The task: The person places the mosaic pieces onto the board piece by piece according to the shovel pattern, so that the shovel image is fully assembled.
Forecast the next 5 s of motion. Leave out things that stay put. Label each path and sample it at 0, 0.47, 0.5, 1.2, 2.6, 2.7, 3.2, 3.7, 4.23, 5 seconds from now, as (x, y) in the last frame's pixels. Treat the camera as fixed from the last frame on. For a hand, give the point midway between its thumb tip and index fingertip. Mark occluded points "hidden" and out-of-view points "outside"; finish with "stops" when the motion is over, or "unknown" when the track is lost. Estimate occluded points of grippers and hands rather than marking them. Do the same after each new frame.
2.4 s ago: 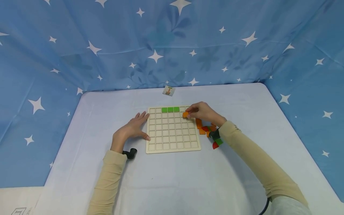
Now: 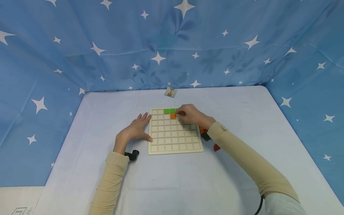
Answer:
orange square tile: (201, 123) (201, 123) (201, 123) (201, 123) (201, 121) (201, 121) (201, 120) (195, 118) (186, 119) (177, 120)
right hand: (180, 116) (188, 117) (188, 117) (201, 120) (204, 120) (204, 120) (204, 121) (199, 120) (190, 120) (180, 121)

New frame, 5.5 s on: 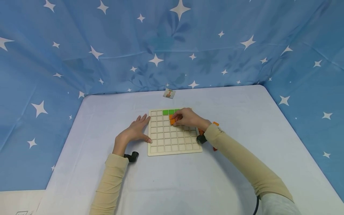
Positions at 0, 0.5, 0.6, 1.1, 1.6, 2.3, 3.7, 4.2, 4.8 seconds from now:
right hand: (175, 122) (175, 123) (175, 123) (179, 123) (187, 124) (197, 125) (202, 126) (203, 124) (204, 123)

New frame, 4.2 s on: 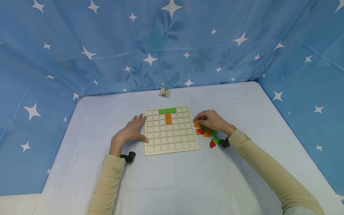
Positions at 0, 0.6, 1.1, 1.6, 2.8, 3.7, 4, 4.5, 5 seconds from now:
orange square tile: (197, 125) (196, 121) (194, 121) (189, 121) (176, 124) (169, 126) stops
right hand: (198, 122) (200, 121) (198, 121) (192, 121) (179, 125) (172, 126) (171, 127) (172, 127) (177, 126)

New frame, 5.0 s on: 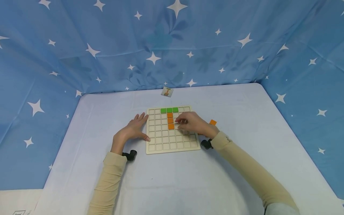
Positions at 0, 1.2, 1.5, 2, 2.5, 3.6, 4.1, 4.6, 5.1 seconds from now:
orange square tile: (213, 122) (213, 122) (213, 122) (213, 122) (213, 122) (213, 122) (213, 121) (208, 119) (203, 119)
right hand: (179, 125) (192, 124) (196, 123) (205, 120) (212, 120) (215, 123) (216, 120) (213, 119) (208, 119)

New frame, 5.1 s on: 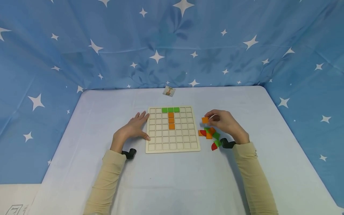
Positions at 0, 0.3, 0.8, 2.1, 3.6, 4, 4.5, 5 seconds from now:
orange square tile: (205, 120) (201, 121) (194, 122) (183, 127) (172, 132) stops
right hand: (210, 121) (206, 122) (199, 123) (187, 127) (175, 133) (175, 133) (177, 134) (182, 132)

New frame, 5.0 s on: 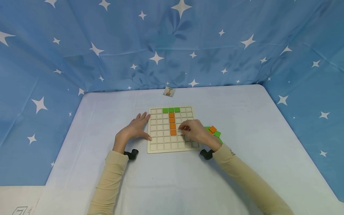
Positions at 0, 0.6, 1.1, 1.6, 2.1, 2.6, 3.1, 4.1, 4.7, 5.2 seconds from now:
orange square tile: hidden hidden hidden (202, 132) (202, 131) (204, 127) (202, 126) (193, 128) (188, 130) (182, 131)
right hand: (183, 131) (193, 131) (202, 132) (205, 133) (205, 133) (204, 130) (205, 125) (197, 128) (191, 130) (185, 131)

